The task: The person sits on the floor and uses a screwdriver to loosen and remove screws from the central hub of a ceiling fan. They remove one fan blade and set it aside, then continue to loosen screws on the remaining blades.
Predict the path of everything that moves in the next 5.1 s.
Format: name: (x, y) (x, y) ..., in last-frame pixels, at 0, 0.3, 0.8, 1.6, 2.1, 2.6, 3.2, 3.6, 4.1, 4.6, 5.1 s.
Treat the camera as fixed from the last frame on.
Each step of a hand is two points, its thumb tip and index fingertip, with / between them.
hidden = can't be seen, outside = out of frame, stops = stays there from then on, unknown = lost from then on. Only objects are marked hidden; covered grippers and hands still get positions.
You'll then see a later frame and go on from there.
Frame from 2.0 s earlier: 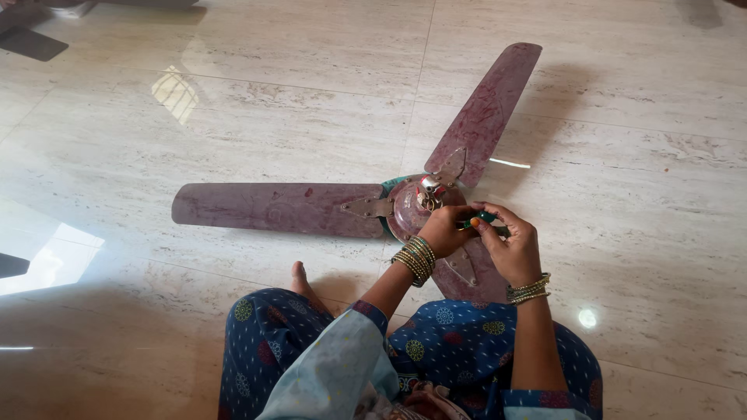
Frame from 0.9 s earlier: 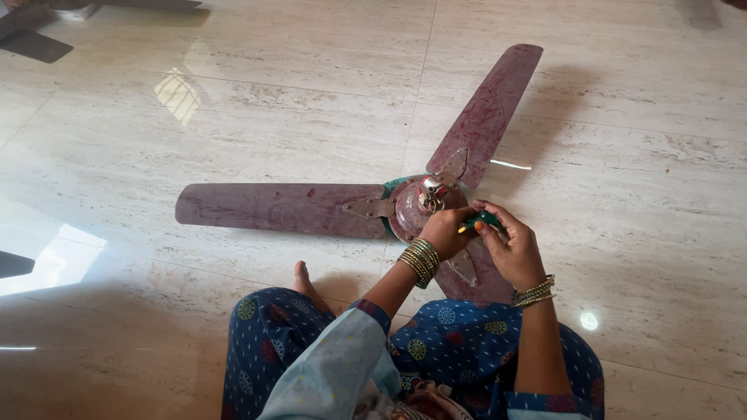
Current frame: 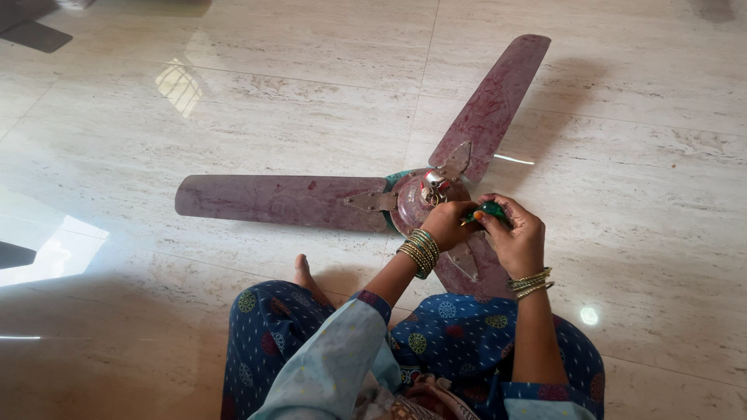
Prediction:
green and yellow screwdriver: (480, 213) (479, 212) (477, 220) (474, 227) (468, 222) (469, 220) (473, 220) (499, 227) (498, 224) (382, 280) (377, 286)
left hand: (481, 226)/(480, 209) (476, 223)/(479, 207) (471, 227)/(471, 210) (414, 277)/(411, 271) (418, 268)/(416, 263) (461, 232)/(458, 209) (423, 250)/(423, 244) (434, 274)/(431, 259) (410, 263)/(403, 253) (375, 263)/(384, 258) (368, 266)/(377, 266)
right hand: (479, 213)/(482, 196) (473, 215)/(479, 200) (468, 208)/(491, 209) (476, 233)/(475, 223) (471, 220)/(476, 213) (464, 206)/(481, 211) (473, 217)/(483, 211) (500, 222)/(511, 230) (498, 235)/(493, 233) (390, 288)/(399, 267) (458, 281)/(456, 250)

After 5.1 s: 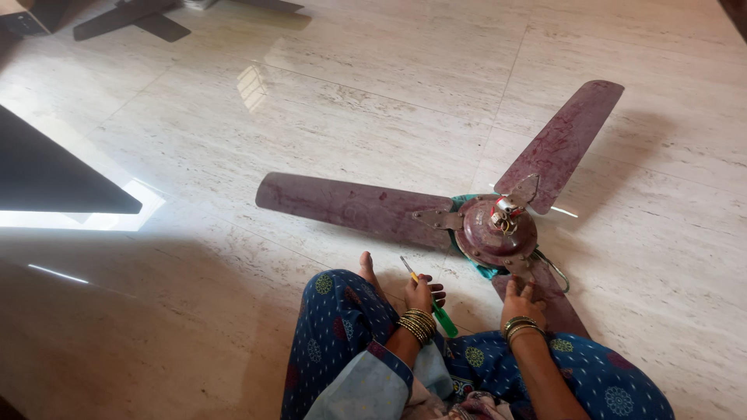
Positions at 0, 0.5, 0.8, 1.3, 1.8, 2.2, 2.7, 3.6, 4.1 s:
green and yellow screwdriver: (427, 296) (425, 283) (434, 290) (449, 282) (512, 269) (510, 262) (504, 262) (500, 262) (512, 260)
left hand: (421, 275)/(430, 277) (416, 263)/(415, 258) (428, 268)/(437, 270) (446, 267)/(458, 268) (455, 265)/(465, 275) (458, 266)/(467, 276) (462, 265)/(469, 275) stops
right hand: (512, 306)/(513, 275) (523, 297)/(526, 274) (478, 279)/(488, 269) (457, 306)/(459, 291) (508, 274)/(510, 270) (502, 267)/(508, 264) (495, 269)/(503, 265) (491, 267)/(498, 264) (505, 263)/(507, 263)

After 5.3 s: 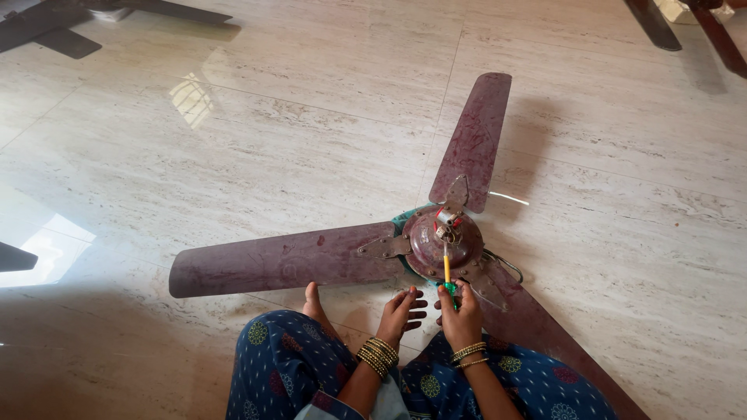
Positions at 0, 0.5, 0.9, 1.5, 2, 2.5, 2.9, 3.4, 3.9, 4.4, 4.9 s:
green and yellow screwdriver: (448, 281) (442, 280) (450, 275) (450, 276) (453, 272) (460, 271) (456, 270) (463, 270) (459, 269) (461, 266) (447, 269)
right hand: (439, 286)/(448, 282) (433, 286)/(441, 280) (440, 281)/(449, 275) (439, 282)/(448, 276) (443, 277)/(451, 271) (448, 276)/(456, 271) (444, 276)/(454, 270) (454, 274)/(461, 270) (451, 273)/(455, 266) (452, 271)/(459, 263) (439, 275)/(451, 266)

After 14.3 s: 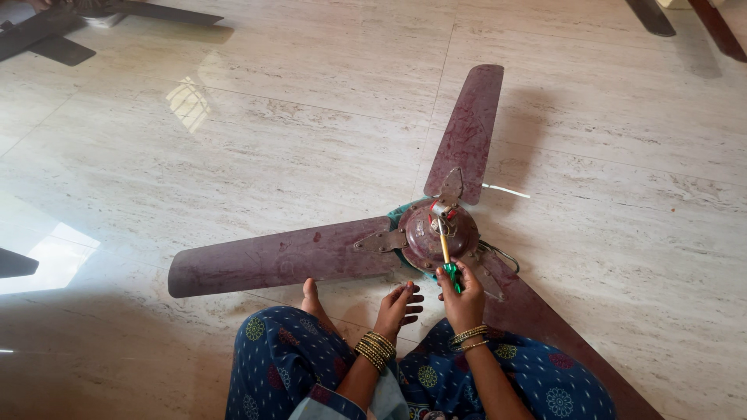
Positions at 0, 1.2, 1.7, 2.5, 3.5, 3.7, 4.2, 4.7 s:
right hand: (438, 270)/(447, 261) (464, 266)/(454, 270) (449, 269)/(447, 276) (445, 270)/(448, 273) (454, 268)/(450, 275) (448, 269)/(444, 275) (449, 272)/(446, 277) (444, 274)/(442, 276)

